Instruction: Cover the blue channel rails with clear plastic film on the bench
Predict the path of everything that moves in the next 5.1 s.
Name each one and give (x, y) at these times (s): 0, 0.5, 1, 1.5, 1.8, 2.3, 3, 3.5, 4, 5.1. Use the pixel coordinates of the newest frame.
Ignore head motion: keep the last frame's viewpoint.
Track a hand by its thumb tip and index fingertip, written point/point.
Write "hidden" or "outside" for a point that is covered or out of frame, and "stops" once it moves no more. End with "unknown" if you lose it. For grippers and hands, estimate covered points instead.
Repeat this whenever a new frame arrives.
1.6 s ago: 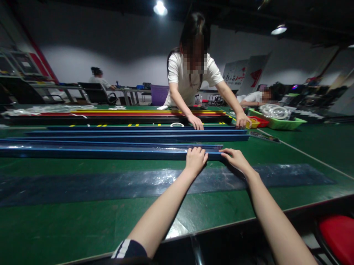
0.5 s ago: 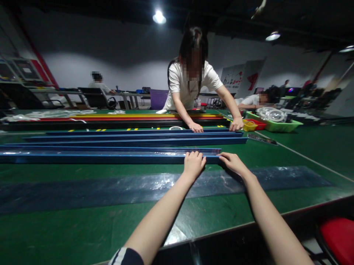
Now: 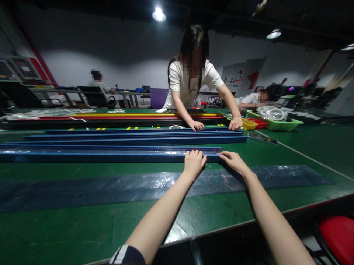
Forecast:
blue channel rail: (109, 155) (109, 156) (109, 155) (108, 155) (108, 156) (108, 156) (107, 156) (108, 156) (108, 156) (101, 156)
left hand: (206, 156)/(202, 157) (205, 156)/(202, 158) (205, 156)/(201, 158) (206, 156)/(201, 158) (206, 156)/(201, 158) (206, 156)/(202, 158) (205, 156)/(201, 158) (205, 156)/(201, 158) (205, 156)/(198, 157) (198, 159)/(194, 157)

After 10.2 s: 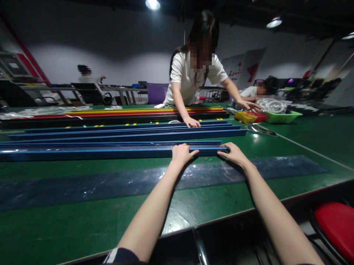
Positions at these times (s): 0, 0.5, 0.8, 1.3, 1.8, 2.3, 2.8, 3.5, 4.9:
blue channel rail: (108, 153) (109, 153) (105, 152) (100, 153) (102, 153) (96, 153) (102, 153) (108, 154) (115, 154)
left hand: (199, 151)/(189, 151) (198, 151)/(189, 151) (187, 152)/(181, 151) (173, 153)/(167, 152) (173, 153)/(167, 153) (156, 155)/(152, 154) (155, 154)/(151, 153) (150, 154)/(145, 152) (153, 155)/(148, 155)
right hand: (218, 152)/(220, 148) (217, 151)/(217, 150) (218, 151)/(217, 150) (218, 151)/(218, 151) (218, 151)/(218, 151) (219, 152)/(219, 152) (165, 153)/(166, 151) (175, 153)/(174, 152) (165, 154)/(167, 153)

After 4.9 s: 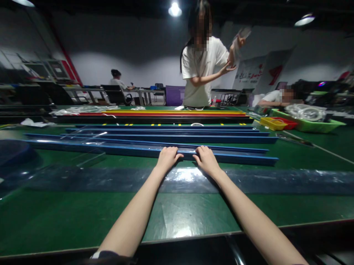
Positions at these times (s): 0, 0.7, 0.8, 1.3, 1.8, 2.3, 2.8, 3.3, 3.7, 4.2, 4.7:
blue channel rail: (150, 151) (154, 155) (156, 154) (165, 155) (170, 155) (171, 155) (171, 155) (176, 155) stops
left hand: (183, 155)/(177, 154) (192, 158)/(187, 156) (188, 158)/(182, 156) (182, 158)/(176, 156) (182, 157)/(176, 157) (182, 157)/(176, 157) (181, 158)/(177, 153) (174, 155)/(169, 154) (174, 155)/(168, 155) stops
right hand: (195, 155)/(196, 154) (211, 149)/(211, 157) (215, 149)/(215, 158) (222, 150)/(221, 158) (209, 152)/(210, 156) (195, 154)/(199, 157) (197, 153)/(200, 157) (215, 149)/(216, 157) (217, 149)/(215, 156) (216, 151)/(217, 158) (215, 151)/(214, 155)

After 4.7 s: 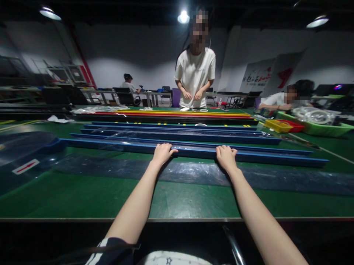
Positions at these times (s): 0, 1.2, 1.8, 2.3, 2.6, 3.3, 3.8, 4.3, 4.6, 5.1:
blue channel rail: (181, 150) (191, 152) (193, 153) (193, 153) (193, 154) (193, 154) (193, 153) (195, 154) stops
left hand: (178, 150)/(171, 152) (182, 154)/(178, 150) stops
right hand: (217, 148)/(215, 153) (207, 146)/(207, 155) (215, 145)/(214, 155) (216, 147)/(216, 154) (216, 147)/(216, 153) (216, 148)/(216, 154) (217, 148)/(216, 154) (209, 145)/(212, 138) (201, 147)/(200, 146) (193, 155)/(194, 154)

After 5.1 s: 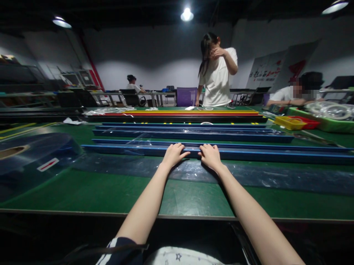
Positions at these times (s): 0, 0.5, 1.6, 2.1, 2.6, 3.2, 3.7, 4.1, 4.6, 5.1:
blue channel rail: (202, 152) (208, 152) (209, 152) (208, 152) (208, 153) (202, 152) (190, 152) (186, 151) stops
left hand: (190, 153)/(185, 151) (185, 153)/(182, 151) (187, 152)/(179, 154) (186, 152)/(180, 153) (187, 153)/(181, 153) (171, 154)/(168, 151) (162, 155)/(157, 153) stops
right hand: (200, 153)/(200, 152) (212, 153)/(212, 153) (214, 153)/(214, 153) (213, 153)/(214, 152) (202, 152)/(203, 152) (200, 152)/(202, 154) (193, 153)/(199, 155) stops

